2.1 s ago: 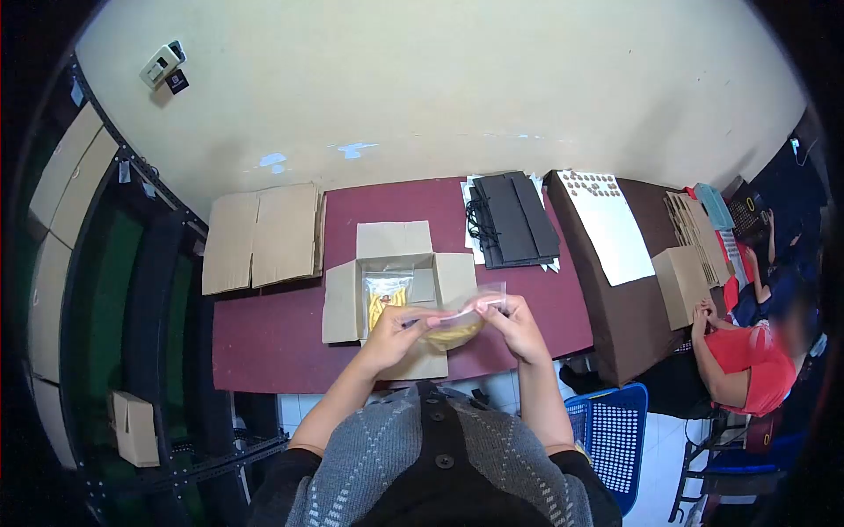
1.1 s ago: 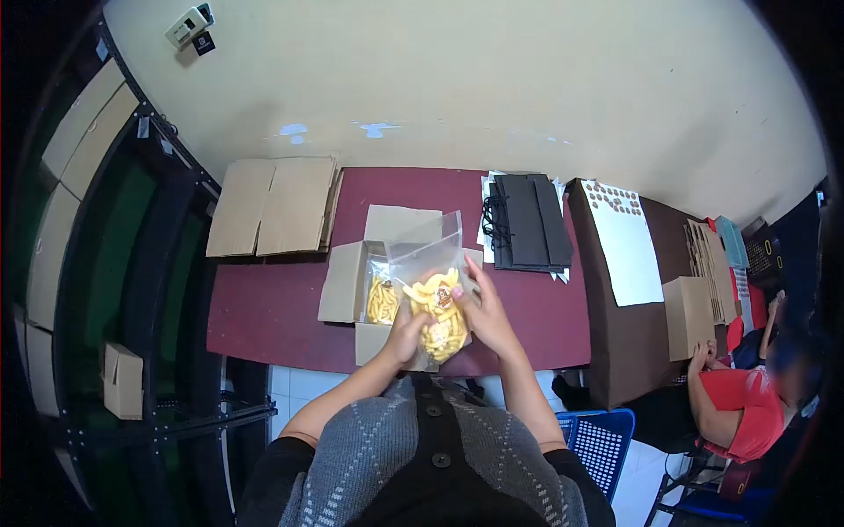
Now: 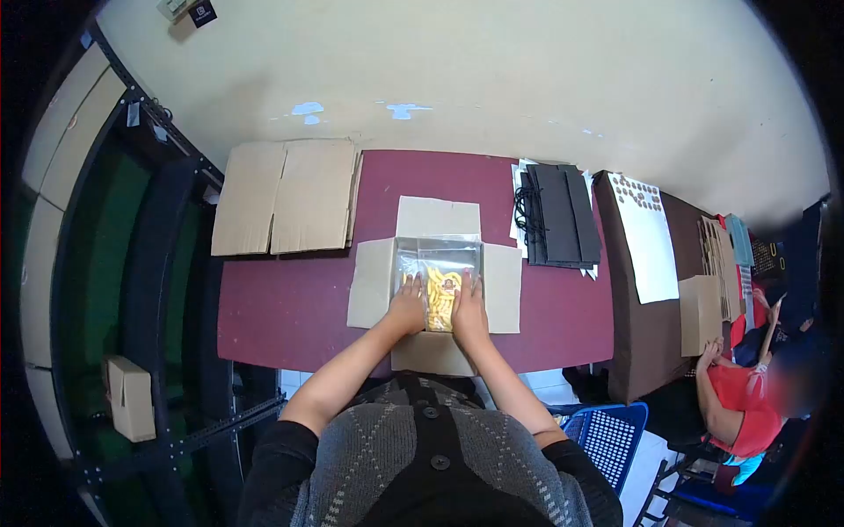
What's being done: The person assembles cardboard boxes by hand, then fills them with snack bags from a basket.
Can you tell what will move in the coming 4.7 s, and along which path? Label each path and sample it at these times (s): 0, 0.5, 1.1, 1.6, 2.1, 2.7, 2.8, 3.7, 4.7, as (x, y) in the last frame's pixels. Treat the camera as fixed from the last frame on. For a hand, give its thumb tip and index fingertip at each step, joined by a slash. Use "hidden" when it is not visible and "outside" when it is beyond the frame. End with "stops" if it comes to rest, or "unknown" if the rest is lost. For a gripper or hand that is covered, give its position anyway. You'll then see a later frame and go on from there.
clear zip bag of yellow snack sticks: hidden (568, 459) (568, 459) (568, 459) (568, 459) (567, 459) (565, 454) (632, 471) (522, 361)
left hand: (420, 313)/(421, 284) (425, 315)/(424, 286) (431, 308)/(432, 277) (558, 402)/(578, 390) (596, 471)/(599, 468) (557, 455)/(549, 446) (559, 447)/(546, 440) (623, 472)/(620, 467) (505, 355)/(504, 339)
right hand: (458, 295)/(469, 271) (431, 283)/(433, 265) (429, 285)/(438, 265) (550, 377)/(556, 363) (573, 487)/(575, 485) (569, 469)/(569, 474) (567, 460)/(570, 469) (623, 488)/(630, 482) (542, 362)/(547, 338)

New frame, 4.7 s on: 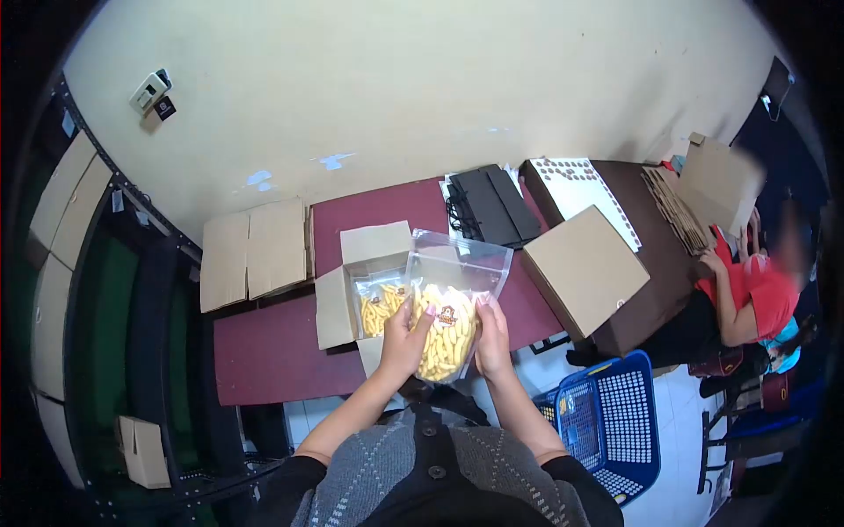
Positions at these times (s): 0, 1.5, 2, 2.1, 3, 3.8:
clear zip bag of yellow snack sticks: (450, 311) (487, 298) (461, 264) (445, 271) (355, 317) (333, 309)
left hand: (431, 308)/(430, 298) (468, 274)/(477, 277) (468, 300)/(446, 255) (460, 302)/(433, 251) (320, 308)/(343, 307) (336, 308)/(325, 289)
right hand: (468, 307)/(470, 289) (511, 269)/(493, 278) (457, 296)/(453, 255) (449, 293)/(440, 258) (376, 288)/(367, 300) (339, 303)/(341, 289)

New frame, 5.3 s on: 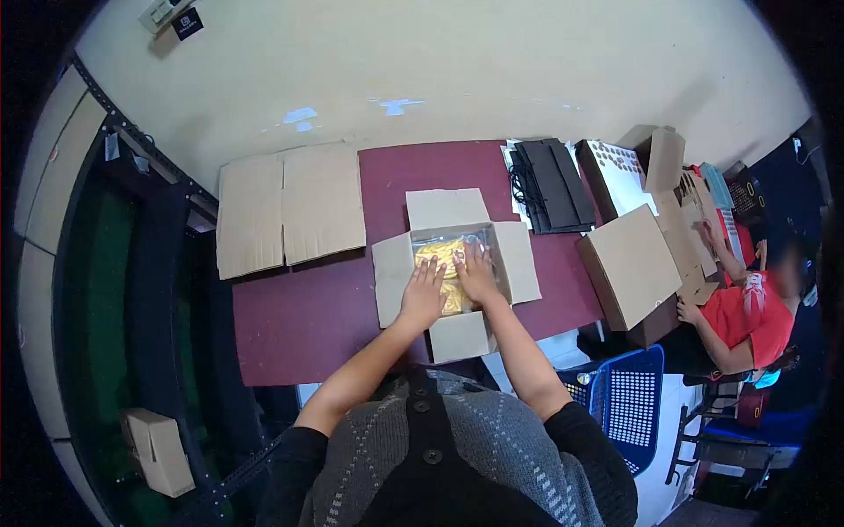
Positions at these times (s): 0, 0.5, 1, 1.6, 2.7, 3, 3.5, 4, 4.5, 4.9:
small clear zip bag of yellow snack sticks: hidden (583, 381) (583, 381) (589, 387) (612, 389) (628, 358) (559, 307) (506, 292) (515, 281) (528, 279)
left hand: (447, 294)/(443, 265) (448, 290)/(447, 263) (552, 324)/(565, 300) (617, 396)/(624, 392) (635, 400)/(635, 388) (669, 365)/(666, 357) (601, 325)/(596, 307) (527, 305)/(518, 286) (552, 313)/(520, 266) (569, 304)/(546, 264)
right hand: (455, 261)/(468, 242) (484, 284)/(486, 271) (577, 334)/(579, 326) (618, 402)/(616, 400) (636, 394)/(634, 390) (659, 371)/(658, 361) (600, 326)/(588, 316) (545, 309)/(529, 308) (551, 292)/(538, 288) (576, 284)/(560, 279)

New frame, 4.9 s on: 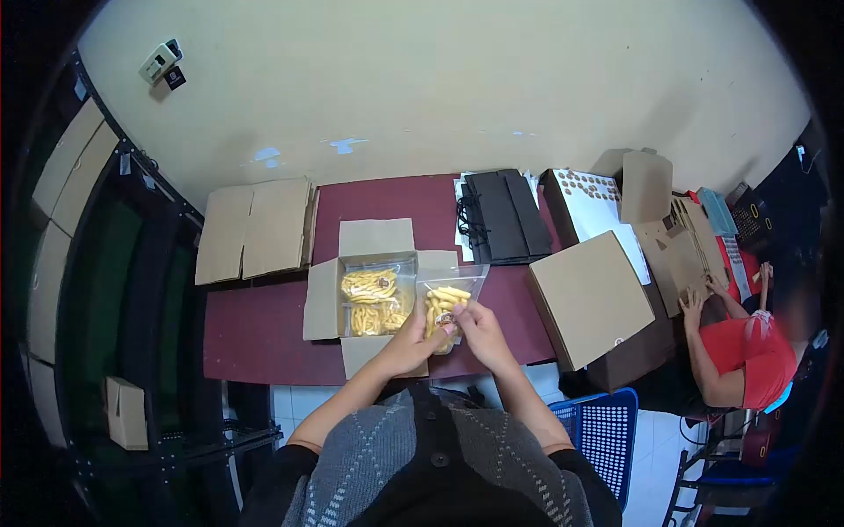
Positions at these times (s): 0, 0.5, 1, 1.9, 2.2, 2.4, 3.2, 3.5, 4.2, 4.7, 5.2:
small clear zip bag of yellow snack sticks: (446, 308) (448, 313) (445, 319) (371, 309) (343, 324) (365, 335) (368, 313) (374, 316) (399, 297) stops
small cardboard box with four flaps: (378, 295) (378, 295) (378, 295) (378, 295) (378, 295) (378, 295) (378, 295) (378, 295) (383, 298) (383, 289) (402, 314)
left hand: (450, 330)/(432, 288) (439, 315)/(434, 295) (436, 314)/(436, 297) (380, 327)/(378, 298) (336, 318)/(352, 309) (329, 327)/(334, 286) (329, 321)/(320, 301) (324, 320)/(310, 302) (338, 359)/(354, 325) (359, 319)/(337, 286) (388, 303)/(386, 271)
right hand: (451, 308)/(443, 304) (455, 315)/(446, 309) (469, 292)/(467, 281) (382, 302)/(393, 281) (364, 308)/(361, 309) (384, 303)/(382, 300) (386, 310)/(402, 285) (373, 329)/(387, 303) (438, 313)/(446, 302) (459, 284)/(446, 281) (410, 340)/(405, 338)

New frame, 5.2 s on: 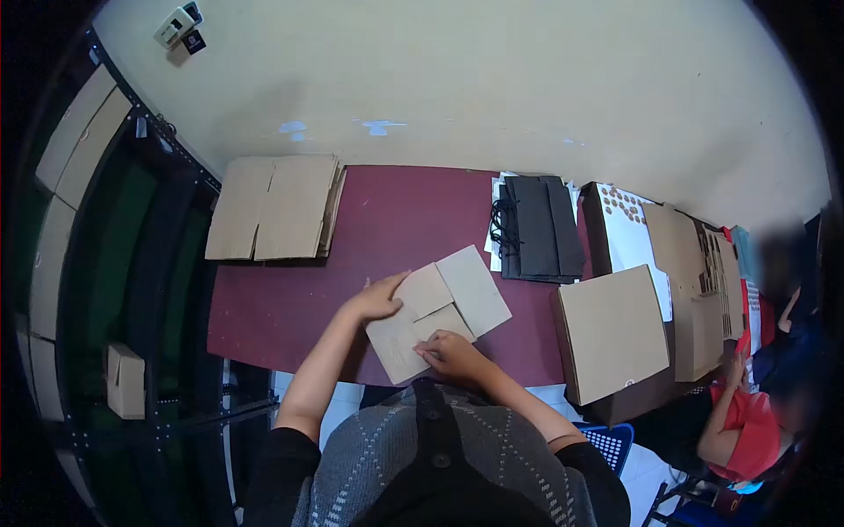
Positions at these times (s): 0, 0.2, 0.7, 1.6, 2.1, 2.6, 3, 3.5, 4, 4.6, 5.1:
left hand: (406, 309)/(408, 273) (439, 319)/(426, 271) (429, 312)/(438, 282) (435, 287)/(440, 277) (441, 283)/(452, 266) (426, 315)/(426, 289) (412, 326)/(374, 294) (410, 301)/(391, 273) (533, 340)/(542, 340) (603, 258)/(611, 258) (598, 244)/(610, 237)
right hand: (424, 355)/(419, 351) (445, 341)/(438, 333) (473, 304)/(476, 281) (479, 336)/(466, 301) (451, 351)/(442, 325) (461, 317)/(460, 304) (453, 319)/(459, 295) (507, 320)/(524, 302) (589, 395)/(613, 411) (659, 250)/(662, 241) (607, 218)/(605, 218)

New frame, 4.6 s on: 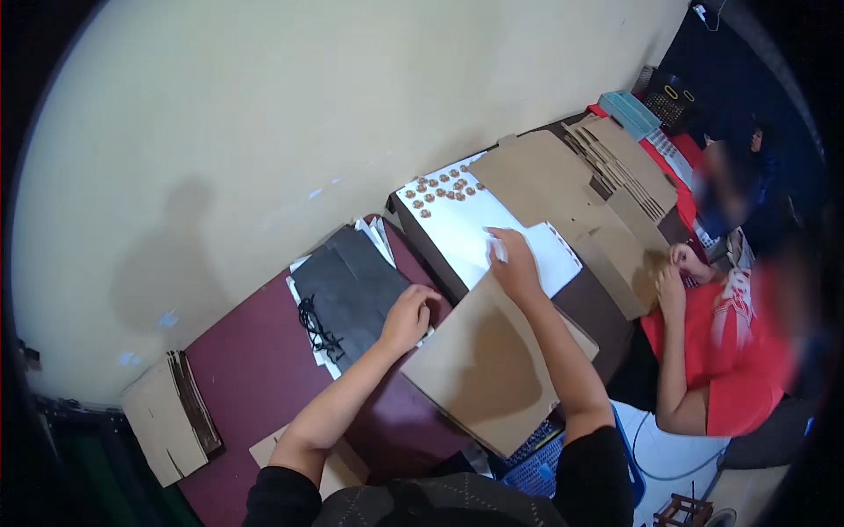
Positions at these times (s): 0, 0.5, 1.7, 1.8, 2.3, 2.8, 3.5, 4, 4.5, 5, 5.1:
large flat lidded cardboard box: (494, 365) (494, 365) (494, 365) (494, 365) (494, 365) (494, 365) (494, 365) (494, 365) (497, 357) (475, 351) (440, 372)
small round logo sticker: hidden hidden (320, 372) (307, 415) (294, 477) stops
left hand: (426, 309)/(436, 299) (432, 266)/(444, 245) (324, 378)/(310, 349) (310, 422)/(292, 386) (298, 483)/(277, 462) (305, 489)/(287, 473) (304, 489)/(297, 477) (384, 482)/(381, 468) (488, 447)/(487, 438) (452, 483)/(412, 439) outside/(378, 482)
right hand: (493, 247)/(491, 233) (431, 220)/(429, 221) (330, 378)/(326, 374) (318, 416)/(313, 410) (294, 475)/(290, 463) (299, 470)/(300, 453) (309, 457)/(300, 429) (490, 445)/(495, 433) (522, 428)/(529, 406) (504, 465)/(483, 440) (493, 505)/(472, 475)

